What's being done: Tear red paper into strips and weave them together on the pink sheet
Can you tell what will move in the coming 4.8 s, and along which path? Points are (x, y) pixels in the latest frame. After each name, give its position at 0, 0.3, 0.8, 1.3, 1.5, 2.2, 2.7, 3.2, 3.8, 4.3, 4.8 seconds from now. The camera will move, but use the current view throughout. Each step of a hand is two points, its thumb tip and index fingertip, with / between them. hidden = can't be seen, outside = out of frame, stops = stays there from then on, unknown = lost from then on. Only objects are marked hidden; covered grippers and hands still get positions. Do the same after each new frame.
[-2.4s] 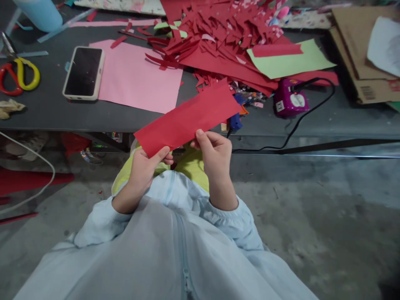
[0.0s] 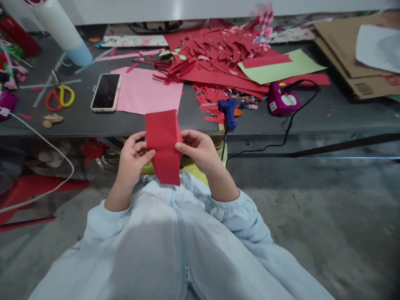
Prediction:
red paper sheet: (164, 148) (166, 152) (172, 168) (171, 169) (173, 168) stops
left hand: (157, 151)/(146, 134) (158, 153)/(150, 139) (158, 141)/(157, 133) (171, 142)/(171, 144) (174, 140)/(174, 144) (177, 139)/(176, 145) (168, 141)/(173, 146) (168, 141)/(171, 146) (172, 141)/(172, 146) stops
right hand: (173, 145)/(174, 138) (173, 143)/(175, 137) (174, 161)/(175, 157) (173, 140)/(172, 138) (172, 139)/(172, 138) (172, 138)/(176, 140) (169, 140)/(173, 142) stops

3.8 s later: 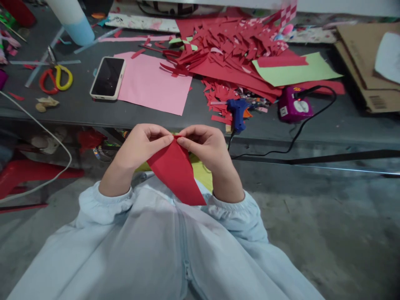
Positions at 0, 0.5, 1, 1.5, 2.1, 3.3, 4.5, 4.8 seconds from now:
red paper sheet: (176, 171) (178, 170) (177, 169) (177, 169) (168, 158) (168, 153) (165, 149) (166, 150)
left hand: (177, 139)/(175, 143) (177, 142)/(174, 143) (178, 141)/(172, 142) (178, 139)/(172, 141) (167, 129)/(162, 125) (176, 136)/(166, 128) stops
right hand: (175, 139)/(176, 139) (175, 138)/(178, 140) (176, 140)/(178, 140) (177, 139)/(180, 140) (179, 132)/(180, 134) (177, 135)/(177, 137) stops

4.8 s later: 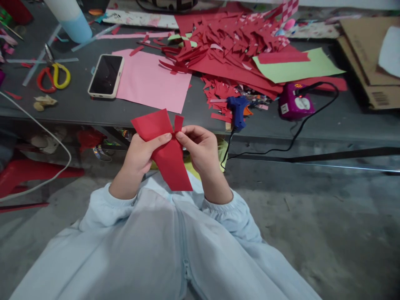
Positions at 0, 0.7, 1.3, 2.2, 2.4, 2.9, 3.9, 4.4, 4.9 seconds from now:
red paper sheet: (164, 149) (162, 147) (161, 146) (163, 147) (163, 148) (158, 142) (157, 143) (157, 141) (156, 139)
red paper strip: (179, 125) (175, 120) (175, 122) (178, 116) (180, 122) (173, 119) (169, 118) (175, 115) (169, 114)
left hand: (175, 135)/(166, 130) (171, 132)/(161, 130) (171, 132)/(162, 128) (170, 129)/(161, 129) (169, 128)/(160, 128) (162, 125)/(155, 123) (171, 138)/(162, 134) (171, 135)/(162, 134) (170, 132)/(161, 131)
right hand: (174, 134)/(176, 135) (174, 136)/(175, 137) (173, 135)/(175, 136) (174, 132)/(176, 134) (173, 133)/(176, 134) (172, 136)/(173, 138) (173, 136)/(175, 143) (174, 136)/(175, 139) (172, 138)/(172, 140)

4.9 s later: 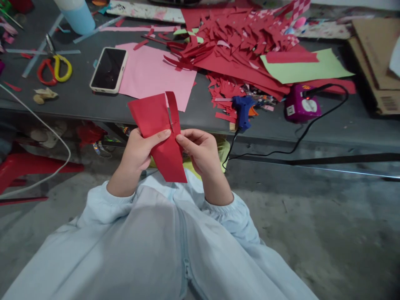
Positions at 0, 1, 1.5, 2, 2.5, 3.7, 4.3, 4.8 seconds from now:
red paper sheet: (159, 137) (159, 136) (158, 130) (156, 127) (156, 126) (153, 123) (151, 117) (149, 116)
red paper strip: (174, 111) (181, 106) (182, 106) (177, 107) (180, 110) (178, 123) (179, 116) (179, 121)
left hand: (174, 130)/(164, 128) (166, 124)/(160, 125) (174, 133)/(166, 129) (172, 131)/(163, 127) (171, 130)/(162, 128) stops

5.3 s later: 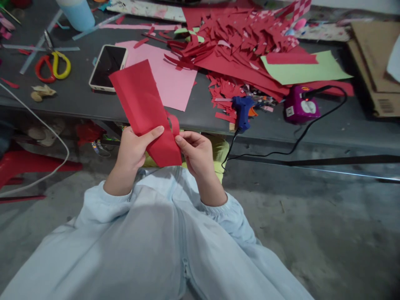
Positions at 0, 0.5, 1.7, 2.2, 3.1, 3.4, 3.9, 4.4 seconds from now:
red paper sheet: (146, 113) (151, 118) (145, 102) (142, 99) (156, 103) (156, 114) stops
red paper strip: (175, 124) (182, 117) (181, 117) (183, 117) (186, 111) (189, 111) (180, 109) (186, 109)
left hand: (165, 127)/(155, 123) (165, 126)/(160, 125) (168, 132)/(161, 130) (168, 130)/(159, 128) (174, 134)/(167, 131) (173, 132)/(166, 131) stops

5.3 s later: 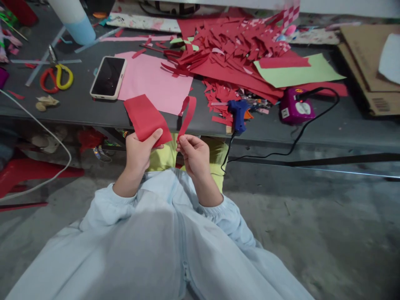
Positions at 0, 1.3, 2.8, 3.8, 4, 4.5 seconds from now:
red paper sheet: (148, 119) (128, 123) (163, 117) stops
red paper strip: (189, 111) (175, 55) (177, 79) stops
left hand: (164, 128)/(157, 131) (141, 133)/(140, 139) (147, 136)/(149, 129) (153, 131)/(157, 129) (153, 130)/(157, 130) (146, 144)/(153, 133)
right hand: (178, 136)/(179, 140) (184, 57)/(182, 43) (178, 125)/(172, 127) (174, 132)/(172, 125) (159, 132)/(159, 129) (157, 124)/(161, 129)

